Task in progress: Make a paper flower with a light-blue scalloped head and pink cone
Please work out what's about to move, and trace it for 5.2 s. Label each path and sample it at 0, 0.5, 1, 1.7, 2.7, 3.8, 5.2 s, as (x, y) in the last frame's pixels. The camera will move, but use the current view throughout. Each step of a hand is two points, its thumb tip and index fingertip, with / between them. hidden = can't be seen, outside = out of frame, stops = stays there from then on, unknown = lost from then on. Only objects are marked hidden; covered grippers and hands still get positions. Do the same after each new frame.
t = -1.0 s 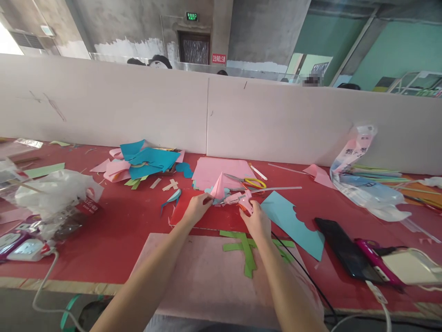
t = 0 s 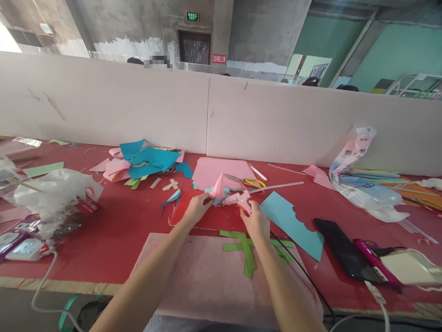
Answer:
pink hot glue gun: (240, 198) (246, 198) (246, 199) (255, 199) (260, 199) (260, 199) (268, 194)
left hand: (211, 201)/(214, 201) (211, 201)/(213, 201) (211, 202)/(213, 201) (215, 203)/(217, 207) (220, 212)/(224, 204) (212, 206)/(213, 213) (221, 176)/(224, 175)
right hand: (243, 210)/(247, 203) (246, 209)/(252, 204) (249, 210)/(253, 204) (254, 209)/(261, 205) (257, 206)/(265, 205) (256, 207)/(264, 206) (262, 202)/(268, 202)

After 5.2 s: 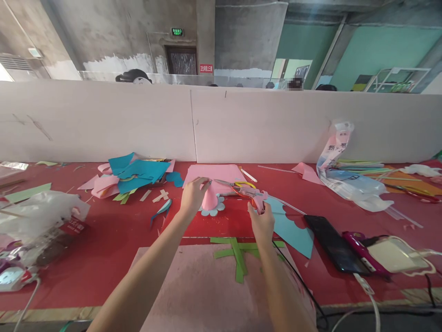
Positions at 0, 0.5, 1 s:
left hand: (208, 183)/(211, 181) (209, 210)/(210, 211) (210, 217)/(209, 214)

